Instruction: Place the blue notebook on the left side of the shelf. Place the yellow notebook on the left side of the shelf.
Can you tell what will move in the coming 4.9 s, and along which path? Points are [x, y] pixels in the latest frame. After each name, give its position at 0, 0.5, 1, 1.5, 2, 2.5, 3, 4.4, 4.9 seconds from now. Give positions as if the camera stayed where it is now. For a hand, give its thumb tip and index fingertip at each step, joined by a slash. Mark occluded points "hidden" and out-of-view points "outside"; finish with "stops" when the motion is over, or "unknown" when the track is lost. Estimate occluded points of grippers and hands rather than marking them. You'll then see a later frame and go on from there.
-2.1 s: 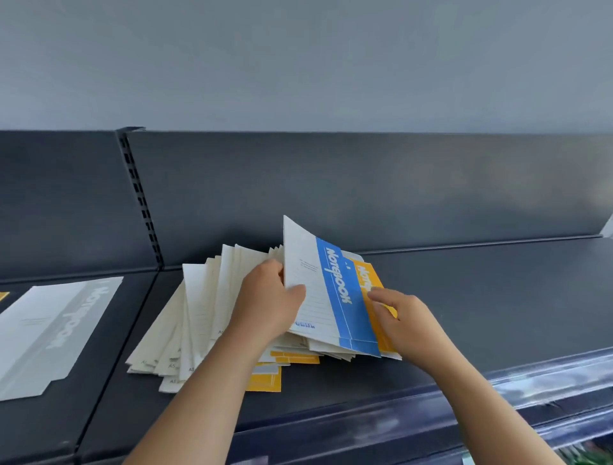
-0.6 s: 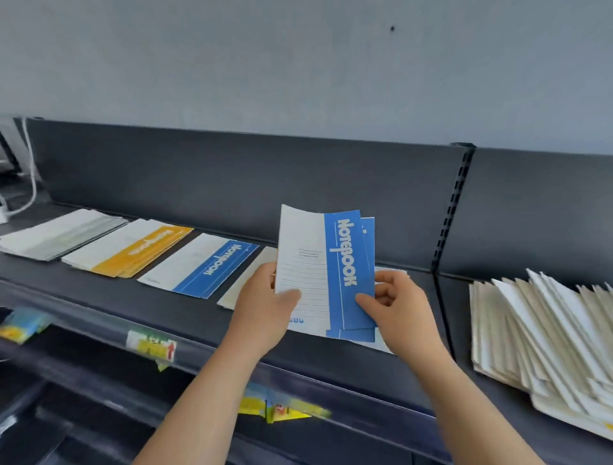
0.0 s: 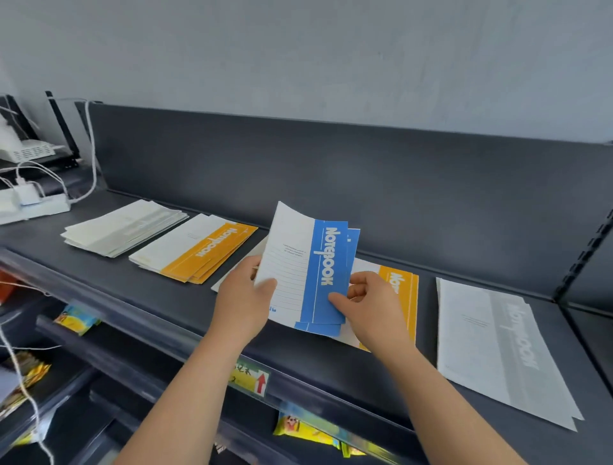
blue-striped notebook bunch: [306, 271] [285, 274] [286, 264] stops
left hand: [271, 273]/[274, 257] [247, 269]/[247, 258] [272, 255]/[276, 236] [433, 318]/[433, 304] outside outside outside outside outside
right hand: [332, 291]/[348, 278] [292, 283]/[303, 284] [331, 279]/[345, 261] [526, 368]/[535, 348] outside outside outside outside outside

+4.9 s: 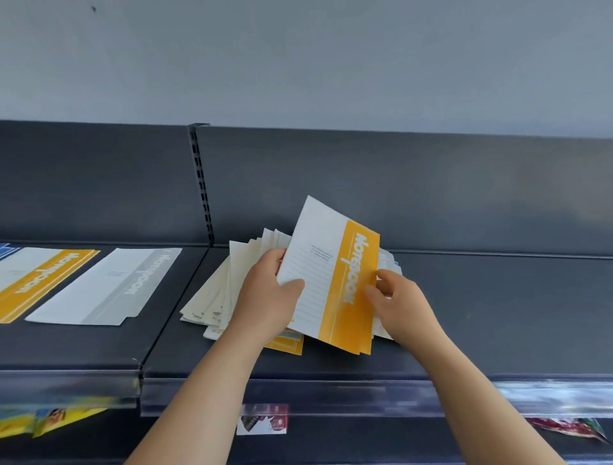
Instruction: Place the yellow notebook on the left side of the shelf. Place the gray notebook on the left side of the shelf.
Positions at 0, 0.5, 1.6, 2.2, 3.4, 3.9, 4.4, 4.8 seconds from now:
yellow-striped notebook bunch: [330, 276] [215, 257] outside outside outside stops
left hand: [297, 276]/[300, 255] [154, 275]/[164, 244] outside outside outside outside [78, 280]/[103, 260] [201, 253]/[217, 250]
right hand: [368, 282]/[369, 270] [234, 261]/[229, 232] outside outside outside outside/[21, 281] [153, 308]/[188, 285] [289, 290]/[312, 277]

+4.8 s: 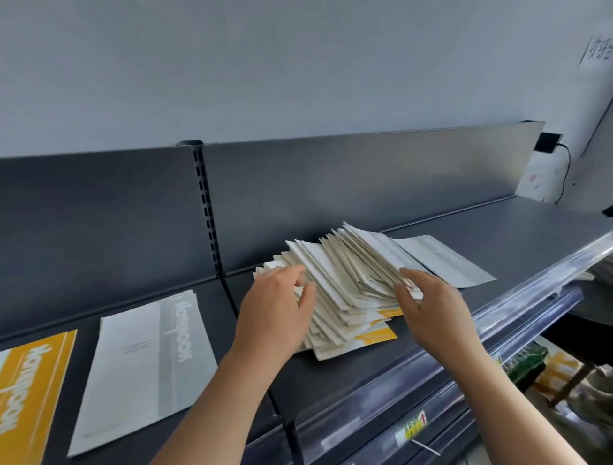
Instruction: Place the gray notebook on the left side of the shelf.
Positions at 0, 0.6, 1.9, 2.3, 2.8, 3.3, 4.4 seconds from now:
gray-striped notebook bunch: [407, 255] [420, 255] [413, 256] [405, 257] [403, 257] [327, 276] hidden
left hand: [310, 276]/[312, 270] [405, 246]/[396, 261] [409, 263]/[383, 261] [383, 268]/[372, 258] [377, 267]/[370, 263] [272, 311]/[264, 301] unknown
right hand: [397, 283]/[399, 267] [450, 274]/[464, 278] [435, 280]/[409, 276] [425, 272]/[431, 278] [415, 268]/[408, 260] [341, 275]/[344, 253] outside

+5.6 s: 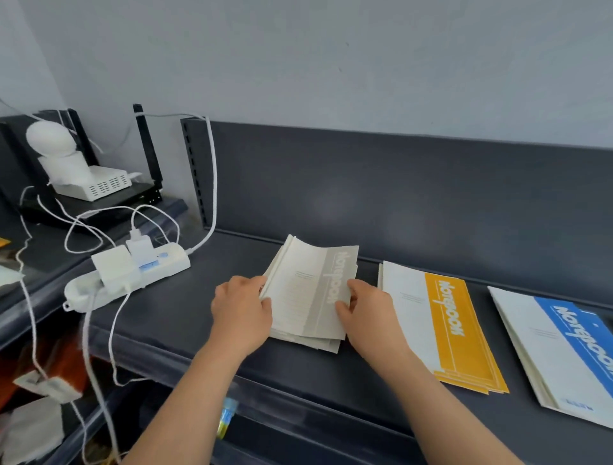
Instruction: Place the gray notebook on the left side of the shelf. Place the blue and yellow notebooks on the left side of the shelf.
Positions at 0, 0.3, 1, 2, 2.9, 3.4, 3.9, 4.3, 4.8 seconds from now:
gray-striped notebook bunch: [308, 290] [306, 293] [289, 285] stops
left hand: [265, 293]/[268, 283] [258, 296]/[262, 292] [432, 311]/[433, 291] outside outside outside outside outside outside
right hand: [341, 299]/[344, 301] [335, 304]/[339, 319] [510, 346]/[516, 328] outside unknown

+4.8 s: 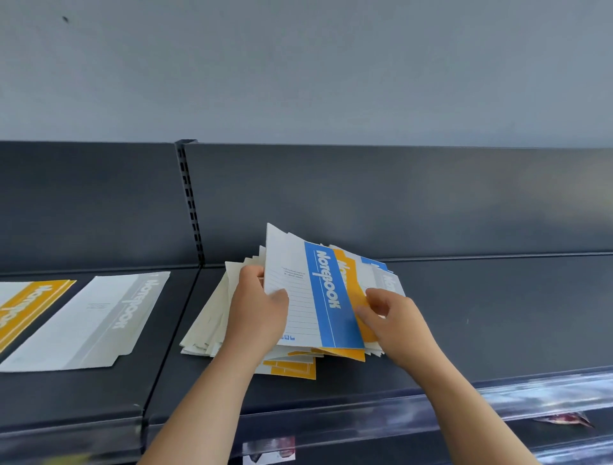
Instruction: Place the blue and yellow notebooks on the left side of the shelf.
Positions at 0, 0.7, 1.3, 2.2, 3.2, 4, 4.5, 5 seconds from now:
single blue-striped notebook: [308, 290] [76, 317] outside outside outside outside stops
yellow-striped notebook bunch: [352, 297] [161, 297] outside outside outside stops
left hand: [277, 285]/[274, 273] [21, 330]/[30, 305] outside outside outside outside outside [30, 334]/[60, 307]
right hand: [361, 298]/[363, 293] [143, 311]/[128, 290] outside outside outside outside outside [120, 357]/[152, 328]

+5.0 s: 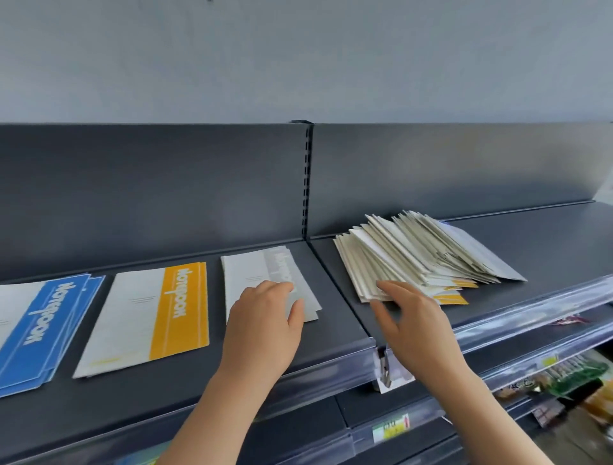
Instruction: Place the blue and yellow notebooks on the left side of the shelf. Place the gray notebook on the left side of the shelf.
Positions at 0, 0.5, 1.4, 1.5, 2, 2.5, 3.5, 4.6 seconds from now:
gray-striped notebook bunch: [482, 252] [482, 252] [460, 246] [458, 243] [453, 245] [411, 241] outside outside
left hand: [301, 290]/[294, 270] [383, 250]/[376, 243] [443, 231]/[449, 241] [441, 228]/[451, 238] [441, 234]/[444, 227] [394, 254]/[388, 239] outside outside
right hand: [375, 297]/[375, 277] [455, 252]/[449, 248] [497, 248]/[491, 255] [498, 252]/[486, 260] [483, 245]/[473, 246] [439, 235]/[432, 212] [27, 385]/[31, 341] outside

